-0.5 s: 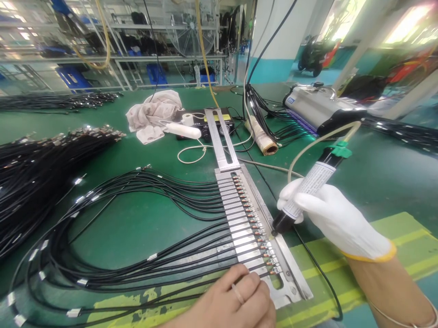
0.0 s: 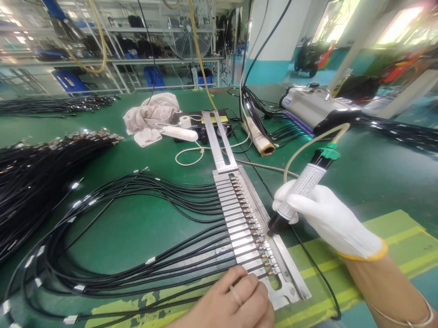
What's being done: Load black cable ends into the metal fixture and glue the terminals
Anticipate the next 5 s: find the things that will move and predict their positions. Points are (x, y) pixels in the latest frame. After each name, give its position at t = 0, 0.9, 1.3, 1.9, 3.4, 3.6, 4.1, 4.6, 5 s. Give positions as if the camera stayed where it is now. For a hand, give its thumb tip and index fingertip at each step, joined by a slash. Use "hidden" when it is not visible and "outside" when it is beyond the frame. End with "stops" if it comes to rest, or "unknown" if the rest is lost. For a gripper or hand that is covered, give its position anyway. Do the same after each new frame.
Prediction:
right hand: (284, 198)/(280, 200) (285, 200)/(280, 203) (286, 194)/(281, 196) (286, 201)/(280, 203) (284, 204)/(280, 206) (284, 203)/(280, 206) (291, 207)/(285, 210) (285, 208)/(280, 212) (285, 212)/(280, 213)

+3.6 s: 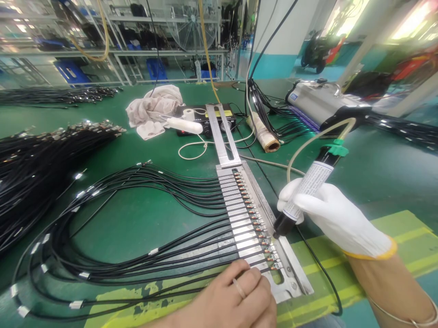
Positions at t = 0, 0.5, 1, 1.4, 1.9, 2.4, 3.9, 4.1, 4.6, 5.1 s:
black glue syringe with white label and green cap: (309, 187) (312, 189) (308, 191) (308, 192) (309, 192) (308, 191) (309, 194) stops
right hand: (289, 198)/(284, 202) (297, 203)/(289, 206) (290, 204)/(284, 207) (290, 207)/(284, 209) (290, 207)/(284, 209) (290, 206)/(285, 208) (292, 211)/(284, 211) (291, 211)/(283, 211) (291, 212)/(281, 211) (293, 215)/(282, 214)

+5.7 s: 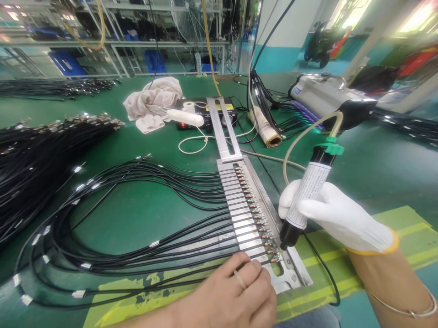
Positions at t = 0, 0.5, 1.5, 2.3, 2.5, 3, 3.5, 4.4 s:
black glue syringe with white label and green cap: (310, 190) (310, 188) (311, 187) (308, 190) (309, 189) (312, 188) (306, 192) (325, 175)
left hand: (268, 297)/(270, 290) (267, 297)/(271, 291) (268, 297)/(269, 290) (268, 292)/(269, 287) (268, 293)/(269, 288) (268, 294)/(269, 288) (268, 283)/(264, 286) (267, 282)/(265, 282)
right hand: (293, 208)/(283, 208) (291, 205)/(283, 206) (293, 204)/(284, 205) (292, 206)/(283, 206) (291, 206)/(283, 206) (293, 205)/(284, 206) (290, 204)/(282, 205) (307, 177)/(297, 185)

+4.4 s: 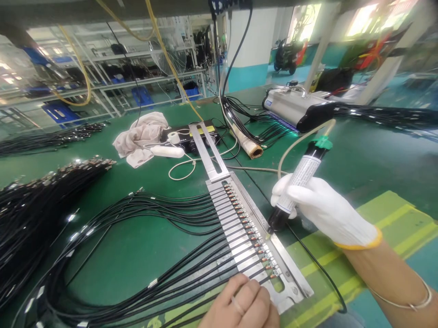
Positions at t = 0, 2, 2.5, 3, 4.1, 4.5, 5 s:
black glue syringe with white label and green cap: (299, 183) (308, 171) (303, 174) (290, 198) (286, 198) (289, 197) (287, 201)
right hand: (283, 188)/(279, 196) (289, 164)/(284, 166) (294, 170)/(280, 176) (276, 210)/(270, 212) (272, 212)/(269, 212) (276, 211)/(271, 213) (275, 217)/(271, 217)

